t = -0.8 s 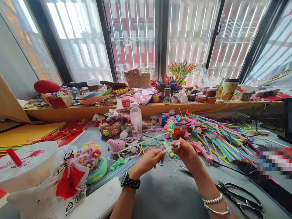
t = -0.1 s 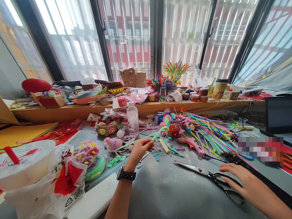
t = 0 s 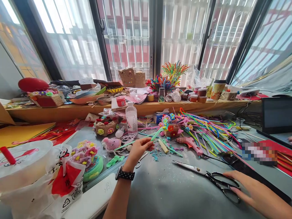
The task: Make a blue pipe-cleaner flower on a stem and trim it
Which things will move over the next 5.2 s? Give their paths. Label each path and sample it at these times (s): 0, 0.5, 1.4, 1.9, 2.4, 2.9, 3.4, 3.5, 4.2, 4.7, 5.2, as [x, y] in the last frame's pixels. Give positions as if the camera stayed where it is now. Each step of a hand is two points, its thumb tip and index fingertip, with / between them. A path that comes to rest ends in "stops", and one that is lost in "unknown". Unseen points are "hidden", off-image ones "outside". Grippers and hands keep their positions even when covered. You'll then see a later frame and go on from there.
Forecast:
large black-handled scissors: [208, 175] [210, 181] [164, 151] [164, 155] [172, 146] [172, 146] [172, 148] [172, 148] [183, 142] [214, 175] [214, 175]
folded mint-green pipe cleaner: [156, 135] [150, 139] [142, 129] [146, 128] [162, 136] [163, 138] [163, 137] [163, 138] [154, 134] [140, 137] [135, 132]
long mint-green pipe cleaner: [136, 141] [136, 141] [136, 141] [136, 141] [136, 141] [136, 141] [136, 141] [136, 141] [136, 141] [136, 141] [138, 133]
left hand: [154, 142]/[155, 141] [154, 140]/[154, 137] [143, 133]/[145, 133] [146, 134]/[148, 134] [156, 142]/[160, 144] [157, 143]/[161, 147] [156, 143]/[160, 147] [156, 142]/[160, 146] [151, 139]/[150, 141] [136, 145]/[135, 143] [131, 140]/[131, 138]
right hand: [229, 186]/[220, 177] [238, 202]/[223, 193] [180, 168]/[168, 171] [186, 173]/[170, 178] [192, 161]/[173, 168] [186, 164]/[174, 166] [186, 166]/[175, 169] [187, 165]/[175, 169] [181, 154]/[185, 165] [222, 186]/[231, 189] [229, 182]/[229, 179]

